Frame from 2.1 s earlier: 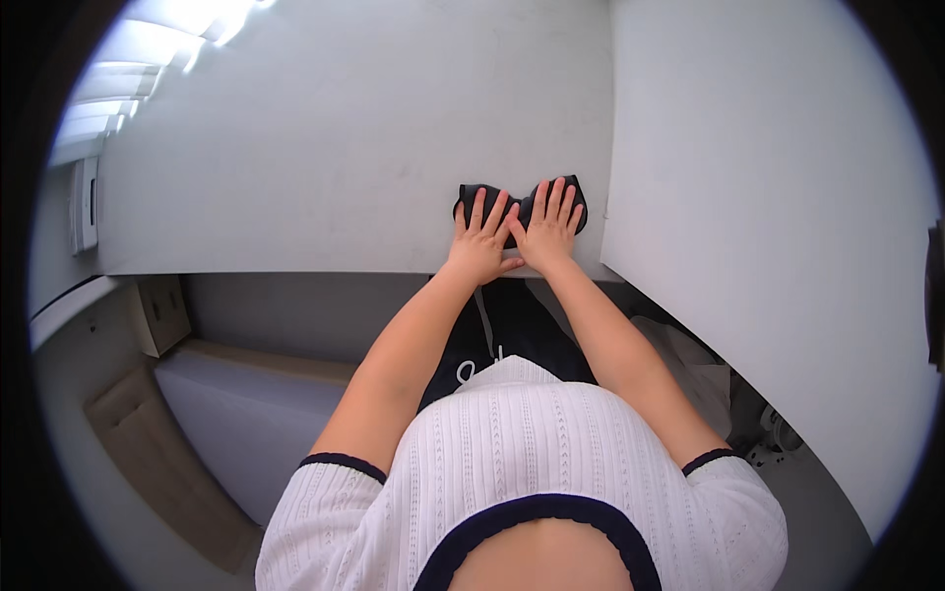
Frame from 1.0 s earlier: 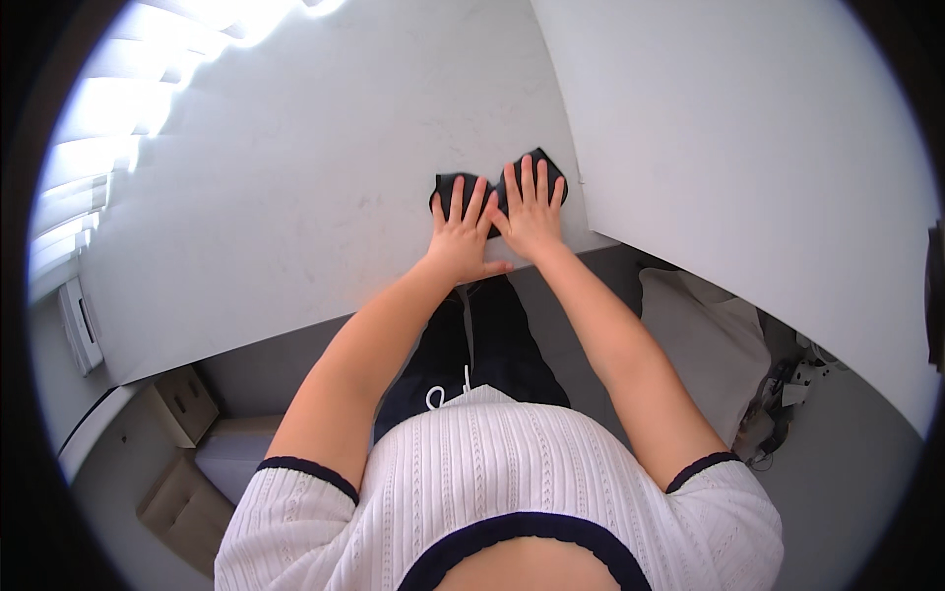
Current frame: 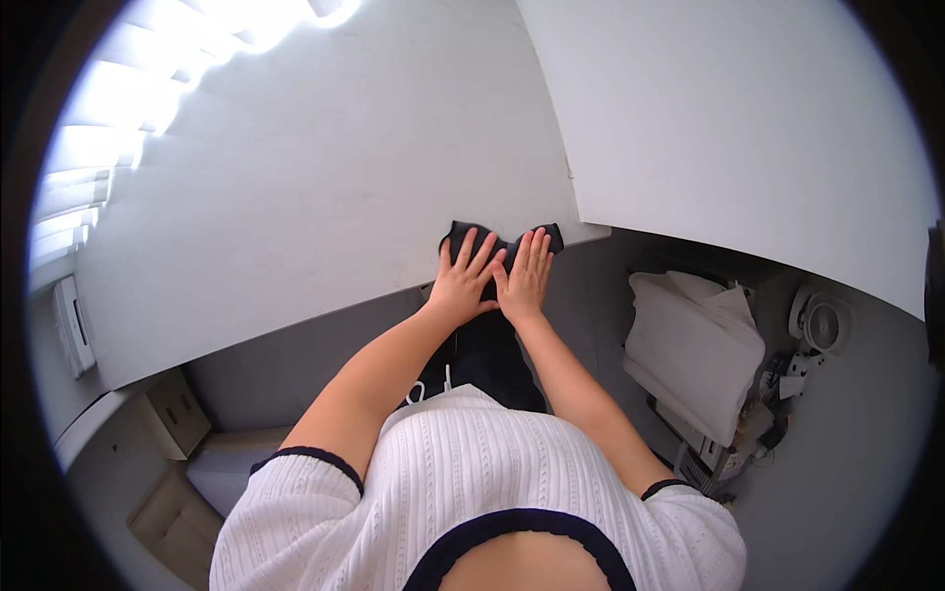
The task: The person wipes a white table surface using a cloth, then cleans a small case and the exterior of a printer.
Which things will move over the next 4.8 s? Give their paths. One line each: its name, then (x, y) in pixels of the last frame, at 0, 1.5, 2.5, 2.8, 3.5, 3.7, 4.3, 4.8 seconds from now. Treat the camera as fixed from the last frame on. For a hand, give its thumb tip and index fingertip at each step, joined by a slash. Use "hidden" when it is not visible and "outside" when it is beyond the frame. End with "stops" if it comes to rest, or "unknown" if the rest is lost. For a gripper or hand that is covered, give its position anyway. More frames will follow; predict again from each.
black and green cleaning cloth: (502, 254) (499, 170) (505, 182) (492, 187) (451, 115) (448, 114) (419, 324) (419, 346)
left hand: (497, 305)/(501, 251) (516, 217)/(487, 169) (510, 225)/(495, 165) (485, 234)/(487, 174) (432, 148)/(436, 112) (436, 145)/(440, 107) (420, 357)/(416, 315) (427, 381)/(415, 340)
right hand: (491, 263)/(531, 232) (501, 160)/(527, 128) (509, 168)/(550, 158) (500, 175)/(533, 151) (446, 116)/(469, 103) (442, 117)/(466, 99) (416, 339)/(428, 304) (416, 362)/(424, 331)

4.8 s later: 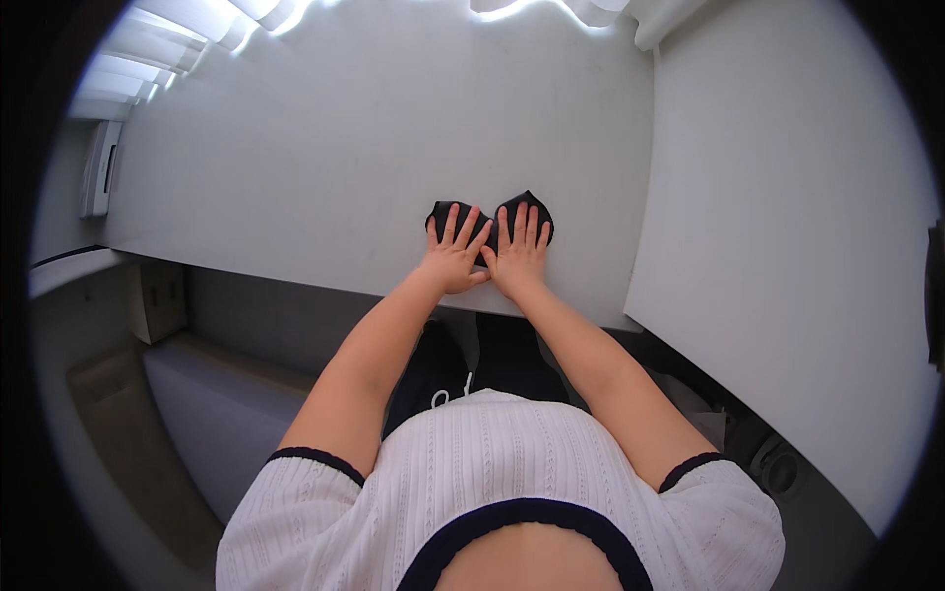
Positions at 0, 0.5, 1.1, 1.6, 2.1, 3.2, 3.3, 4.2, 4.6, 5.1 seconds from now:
black and green cleaning cloth: (492, 229) (491, 227) (478, 232) (587, 228) (440, 226) (419, 183) (354, 211) (347, 172) (526, 123) (354, 128)
left hand: (489, 275)/(488, 224) (466, 255)/(482, 217) (445, 237)/(466, 218) (349, 264)/(373, 255) (328, 306)/(351, 300) (320, 264)/(342, 260) (318, 251)/(338, 248) (316, 172)/(330, 172) (305, 168)/(321, 170) (273, 180)/(290, 179)
right hand: (483, 248)/(504, 210) (478, 242)/(515, 205) (475, 228)/(480, 220) (572, 226)/(600, 205) (407, 252)/(426, 207) (405, 199)/(421, 162) (340, 227)/(342, 187) (335, 194)/(334, 158) (509, 121)/(542, 108) (339, 145)/(348, 109)

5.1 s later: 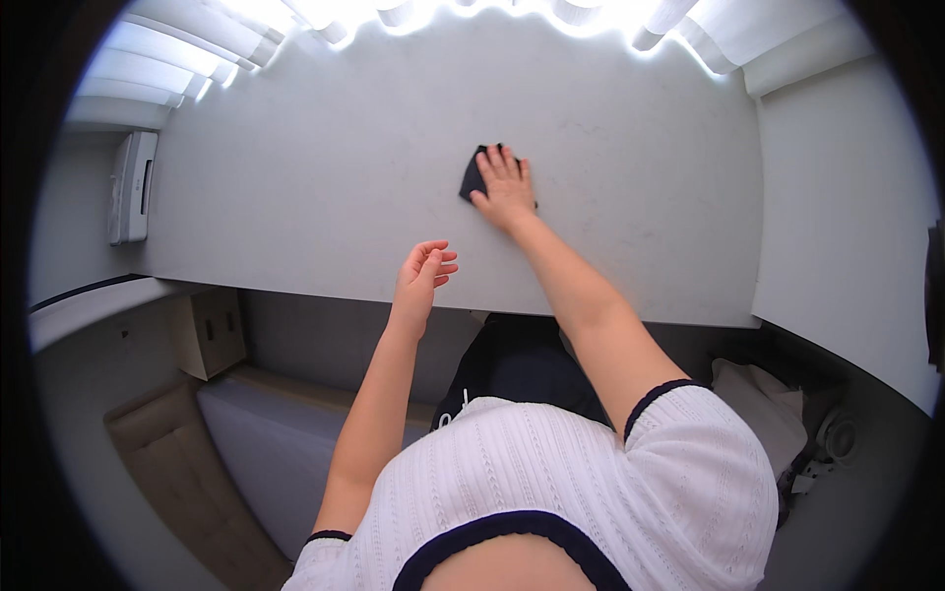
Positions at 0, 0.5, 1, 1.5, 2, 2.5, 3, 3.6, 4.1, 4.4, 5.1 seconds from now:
black and green cleaning cloth: (492, 177) (674, 181) (489, 143) (671, 116) (487, 108) (655, 78) (490, 65) (656, 42) (484, 39) hidden hidden
left hand: (435, 248)/(448, 244) (464, 232)/(472, 229) (481, 191)/(490, 194) (514, 162)/(502, 161) (529, 175)/(525, 175) (537, 145)/(501, 90) (525, 189)/(517, 113) unknown
right hand: (475, 194)/(483, 154) (664, 177)/(690, 172) (471, 165)/(471, 126) (657, 113)/(683, 104) (472, 127)/(467, 93) (636, 75)/(658, 61) (483, 81)/(474, 51) (652, 37)/(662, 49) (471, 53)/(473, 22) (594, 24)/(597, 18) (549, 6)/outside

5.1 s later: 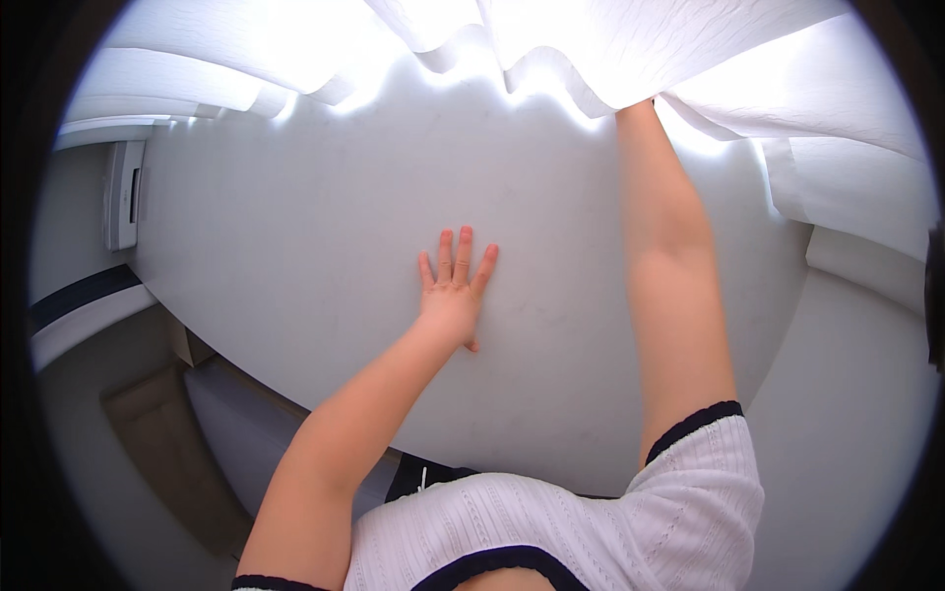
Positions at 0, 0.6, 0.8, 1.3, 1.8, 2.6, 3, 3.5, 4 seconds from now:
black and green cleaning cloth: hidden (450, 86) (588, 78) (457, 156) (434, 240) (398, 416) (275, 350) (220, 357) (342, 369)
right hand: (571, 64)/(584, 46) (456, 92)/(458, 64) (579, 78)/(582, 71) (458, 185)/(432, 143) (434, 274)/(410, 226) (376, 413)/(393, 404) (291, 385)/(291, 366) (229, 372)/(209, 355) (341, 376)/(348, 361)

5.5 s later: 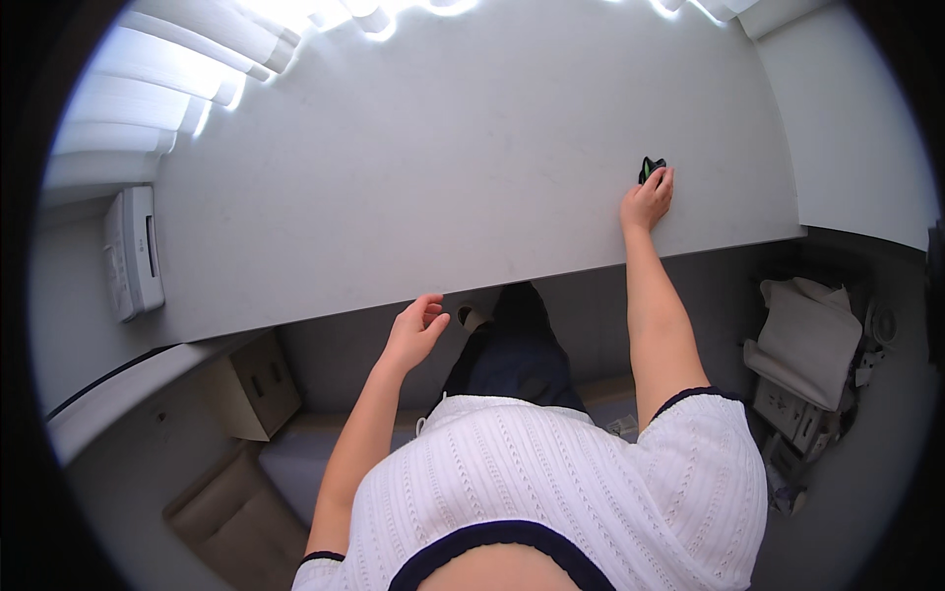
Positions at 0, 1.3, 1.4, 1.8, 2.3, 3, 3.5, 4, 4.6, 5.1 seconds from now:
black and green cleaning cloth: (653, 177) (597, 114) (546, 105) (374, 206) (600, 90) (365, 155) (602, 50) (361, 96) (555, 22) (367, 62)
left hand: (442, 318)/(436, 301) (446, 280)/(437, 268) (435, 284)/(426, 272) (418, 286)/(408, 276) (449, 212)/(439, 201) (434, 218)/(419, 204) (432, 154)/(405, 99) (434, 181)/(413, 122) (430, 177)/(408, 107) (434, 180)/(407, 111)
right hand: (634, 183)/(651, 163) (589, 111)/(597, 94) (535, 110)/(536, 88) (382, 216)/(364, 208) (590, 90)/(598, 72) (377, 165)/(359, 153) (596, 49)/(609, 33) (371, 105)/(355, 97) (544, 24)/(552, 5) (372, 68)/(362, 55)

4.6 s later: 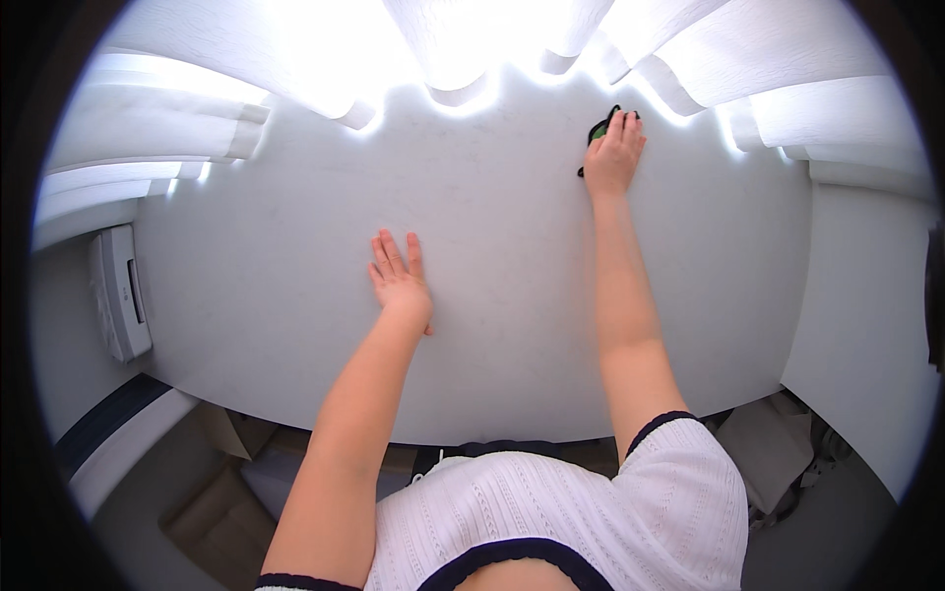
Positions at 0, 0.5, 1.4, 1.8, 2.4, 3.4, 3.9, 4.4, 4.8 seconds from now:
black and green cleaning cloth: (605, 136) (359, 158) (535, 81) (348, 149) (624, 69) (446, 164) (346, 241) (343, 366) (315, 471)
left hand: (422, 332)/(405, 235) (427, 335)/(403, 240) (421, 338)/(402, 246) (422, 325)/(410, 240) (412, 316)/(409, 245) (428, 302)/(429, 242) (449, 298)/(441, 259) (359, 441)/(342, 424) (291, 463)/(296, 458)
right hand: (591, 135)/(608, 109) (364, 169)/(352, 145) (527, 48)/(535, 33) (340, 131)/(345, 114) (627, 46)/(636, 35) (360, 113)/(345, 97) (363, 244)/(337, 241) (336, 352)/(311, 323) (319, 480)/(284, 446)

